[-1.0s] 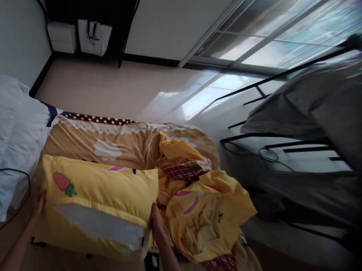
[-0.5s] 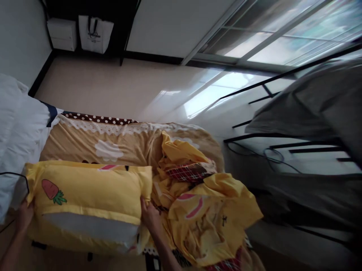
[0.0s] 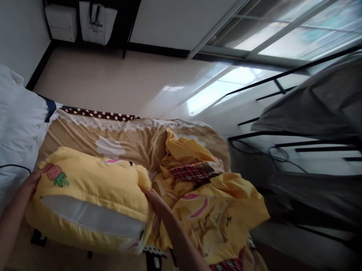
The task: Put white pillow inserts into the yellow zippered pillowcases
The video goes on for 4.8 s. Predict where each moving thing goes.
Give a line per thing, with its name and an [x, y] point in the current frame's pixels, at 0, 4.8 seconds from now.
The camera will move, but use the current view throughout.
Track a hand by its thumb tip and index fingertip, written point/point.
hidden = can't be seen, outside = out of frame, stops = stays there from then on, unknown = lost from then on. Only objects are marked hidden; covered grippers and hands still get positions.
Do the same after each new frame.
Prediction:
white pillow insert: [92, 216] [92, 192]
right hand: [139, 184]/[135, 184] [150, 233]/[146, 235]

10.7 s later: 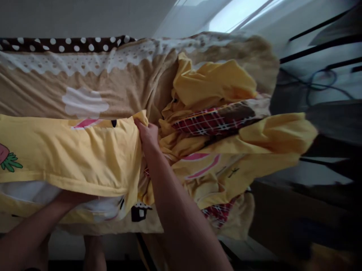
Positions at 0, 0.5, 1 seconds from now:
white pillow insert: [54, 195] [56, 183] [56, 185]
left hand: [101, 184]/[105, 180] [115, 176]/[117, 167] [97, 194]/[110, 180]
right hand: [140, 116]/[137, 123] [148, 121]/[151, 124] [149, 121]/[151, 123]

